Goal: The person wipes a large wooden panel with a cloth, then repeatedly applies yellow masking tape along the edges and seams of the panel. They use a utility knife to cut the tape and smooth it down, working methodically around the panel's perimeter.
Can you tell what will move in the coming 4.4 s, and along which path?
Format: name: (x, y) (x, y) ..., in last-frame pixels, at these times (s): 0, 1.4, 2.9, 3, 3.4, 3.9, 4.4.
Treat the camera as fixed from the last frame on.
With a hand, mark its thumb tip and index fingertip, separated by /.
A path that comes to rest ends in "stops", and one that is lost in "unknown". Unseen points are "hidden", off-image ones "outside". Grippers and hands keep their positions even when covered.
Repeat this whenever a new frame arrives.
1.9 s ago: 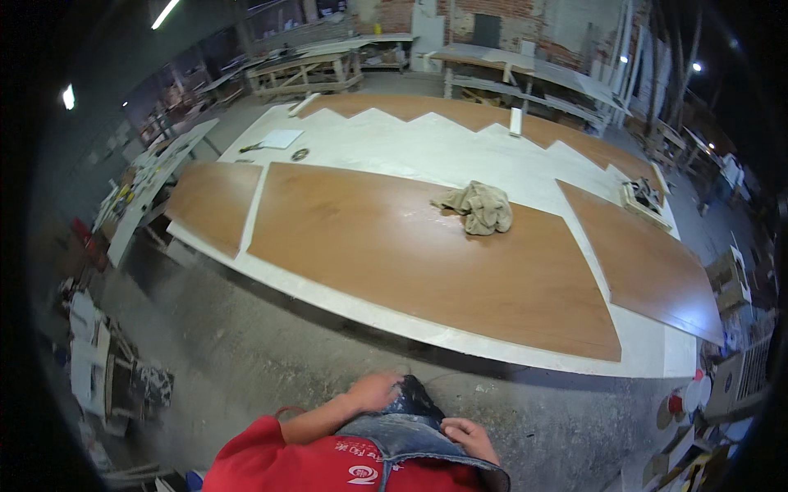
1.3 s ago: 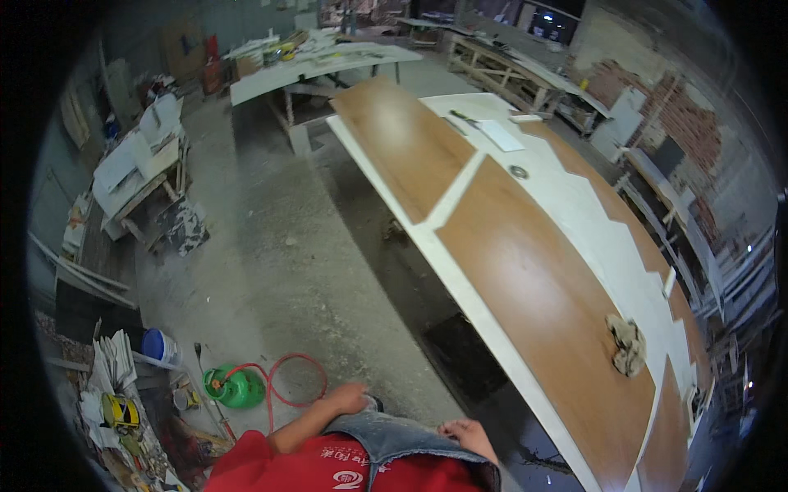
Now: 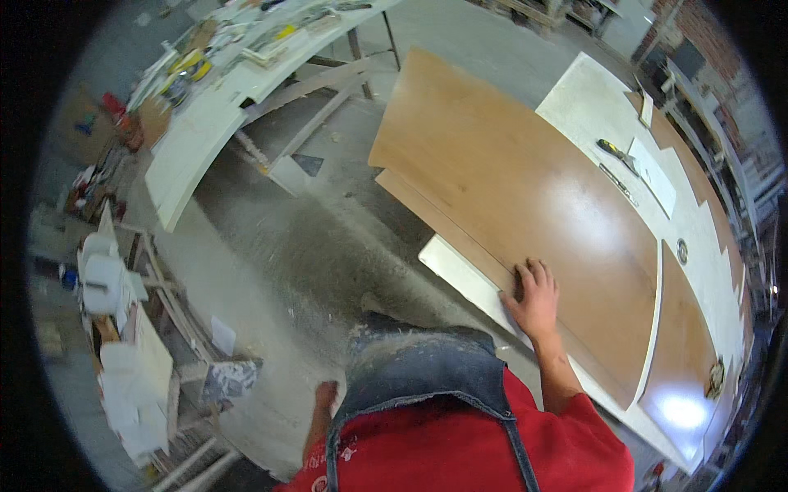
yellow tape roll: hidden hidden (629, 285) (632, 286) (646, 280) stops
left hand: (339, 387)/(338, 390) (290, 55)/(285, 52) (596, 264)/(606, 261) (600, 266)/(610, 262) (594, 261)/(611, 249) (480, 449)/(468, 439) (503, 438)/(492, 428)
right hand: (506, 295)/(521, 265) (391, 211)/(399, 221) (482, 482)/(485, 485) (494, 487)/(496, 490) (648, 447)/(656, 452) (709, 375)/(719, 382) (724, 384)/(725, 381)

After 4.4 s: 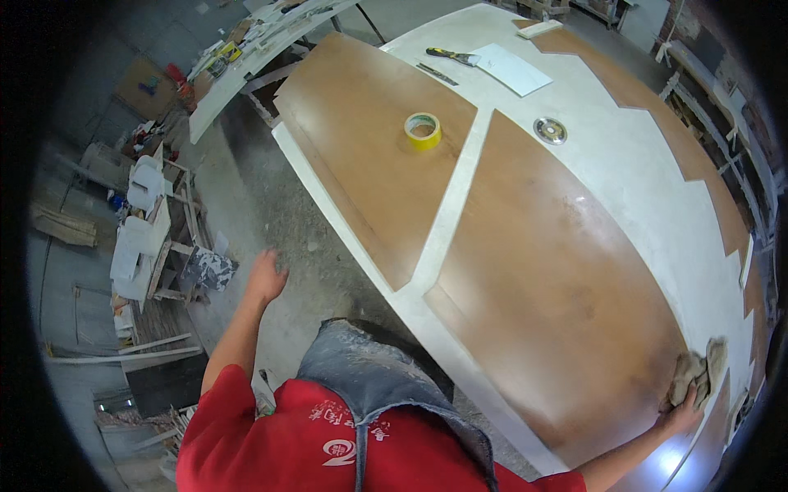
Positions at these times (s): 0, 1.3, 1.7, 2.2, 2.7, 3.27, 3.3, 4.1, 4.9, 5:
beige cloth rag: (694, 376) (419, 260) (383, 208) (323, 137) (276, 103) (321, 93) (324, 101) (343, 118) (357, 78) (357, 78)
left hand: (285, 270)/(278, 253) (317, 196)/(323, 185) (313, 196)/(319, 184) (265, 160)/(267, 154) (251, 171)/(253, 170) (268, 154)/(270, 152) (268, 153)/(270, 151) (264, 175)/(265, 175) (274, 97)/(276, 101) (277, 94)/(279, 99)
right hand: (694, 384)/(700, 384) (398, 284)/(431, 268) (359, 234)/(385, 207) (309, 153)/(322, 124) (266, 116)/(273, 96) (301, 107)/(314, 84) (306, 115)/(318, 91) (323, 130)/(337, 113) (420, 309)/(437, 319) (426, 316)/(442, 324)

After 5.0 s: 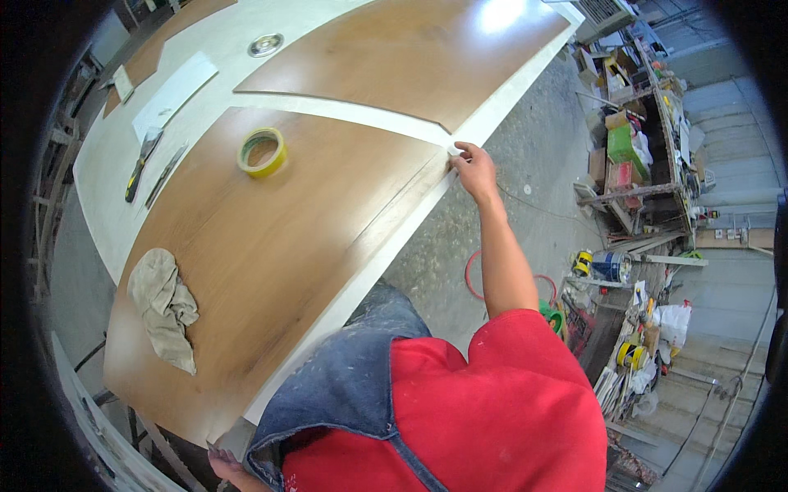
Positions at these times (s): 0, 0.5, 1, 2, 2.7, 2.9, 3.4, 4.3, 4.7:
narrow wood-grain strip: (329, 289) (329, 309) (320, 321) (324, 312) (328, 298) (329, 296) (324, 317) (336, 301) (336, 296)
left hand: (205, 454)/(210, 450) (210, 457)/(211, 450) (217, 446)/(214, 440) (220, 435)/(216, 429) (213, 444)/(211, 436) stops
right hand: (453, 159)/(455, 146) (452, 150)/(448, 143) (474, 135)/(470, 128) (475, 139)/(469, 131) (451, 157)/(447, 147) (446, 155)/(441, 145) (469, 142)/(463, 132) (459, 150)/(454, 140) (455, 153)/(451, 144)

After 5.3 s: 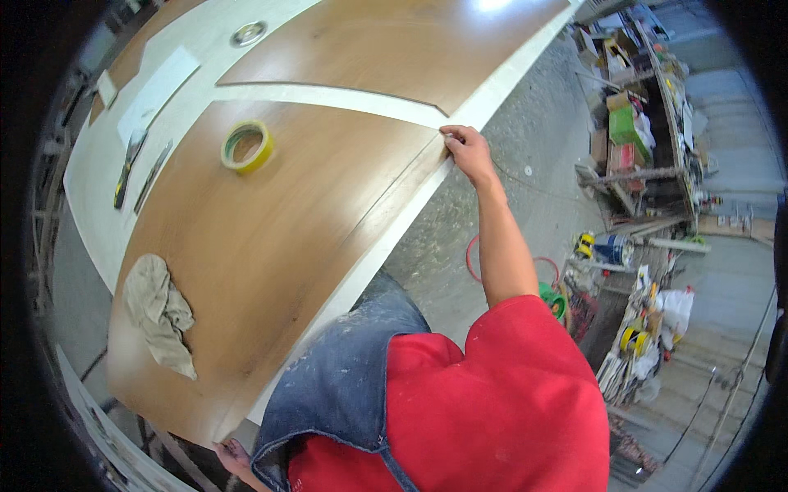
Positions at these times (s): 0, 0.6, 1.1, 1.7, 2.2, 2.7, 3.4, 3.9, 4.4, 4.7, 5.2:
narrow wood-grain strip: (326, 285) (320, 289) (332, 292) (297, 331) (294, 332) (295, 332) (294, 335) (284, 345) (322, 288) (339, 271) (337, 282)
left hand: (215, 439)/(217, 433) (221, 442)/(219, 435) (228, 439)/(224, 432) (231, 434)/(226, 424) (229, 433)/(224, 425) (230, 431)/(224, 425) (232, 430)/(225, 425) (230, 445)/(228, 436) (235, 441)/(231, 438) (225, 397)/(219, 392) (218, 394)/(212, 390)
right hand: (449, 141)/(444, 131) (450, 138)/(445, 125) (474, 117)/(471, 106) (506, 153)/(504, 136) (504, 183)/(504, 165) (494, 202)/(498, 182) (469, 188)/(473, 168) (420, 180)/(426, 157) (308, 168)/(299, 150) (417, 149)/(414, 135) (446, 149)/(438, 140)

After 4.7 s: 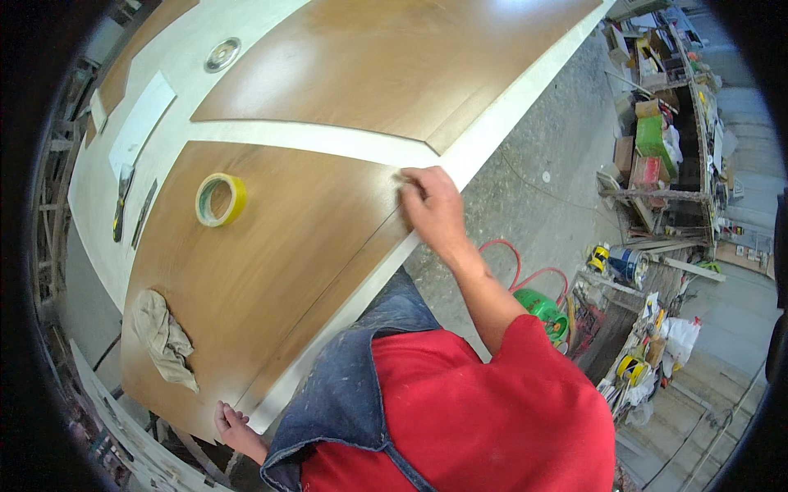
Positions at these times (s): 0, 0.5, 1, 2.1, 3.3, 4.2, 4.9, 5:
yellow tape roll: (220, 199) (220, 199) (220, 199) (228, 337) (344, 270) (341, 269) (319, 309) (319, 310)
narrow wood-grain strip: (327, 304) (331, 303) (299, 348) stops
left hand: (225, 406)/(220, 400) (219, 405)/(214, 399) (237, 404)/(230, 400) (239, 416)/(231, 403) (221, 428)/(225, 428) stops
right hand: (407, 189)/(405, 172) (443, 183)/(436, 172) (305, 200)/(293, 175) (240, 389)/(227, 396) (313, 330)/(311, 318) (309, 333)/(308, 315) (287, 353)/(280, 332) (287, 353)/(280, 332)

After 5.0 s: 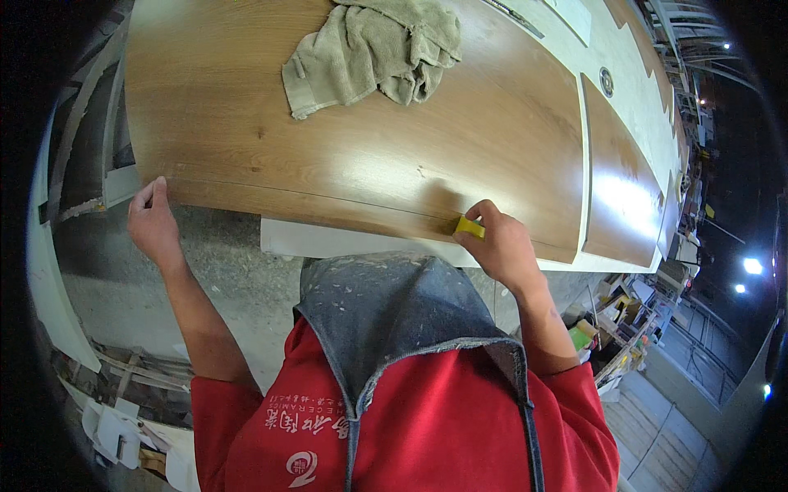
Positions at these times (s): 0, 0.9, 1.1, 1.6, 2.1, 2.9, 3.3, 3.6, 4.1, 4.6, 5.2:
yellow tape roll: (470, 229) (460, 219) (465, 217) (465, 216) (463, 217) (459, 215) (462, 214) stops
left hand: (160, 178)/(154, 184) (165, 180)/(160, 183) (167, 178)/(162, 181) (167, 177)/(163, 182) (150, 189)/(147, 192) (150, 186)/(145, 191) (162, 179)/(159, 184) (165, 177)/(162, 182) (167, 180)/(148, 181) (318, 140)/(294, 101) (142, 155)/(121, 153)
right hand: (462, 234)/(476, 217) (448, 221)/(459, 208) (449, 221)/(459, 209) (450, 217)/(460, 208) (448, 218)/(459, 207) (446, 215)/(457, 206) (448, 215)/(457, 204) stops

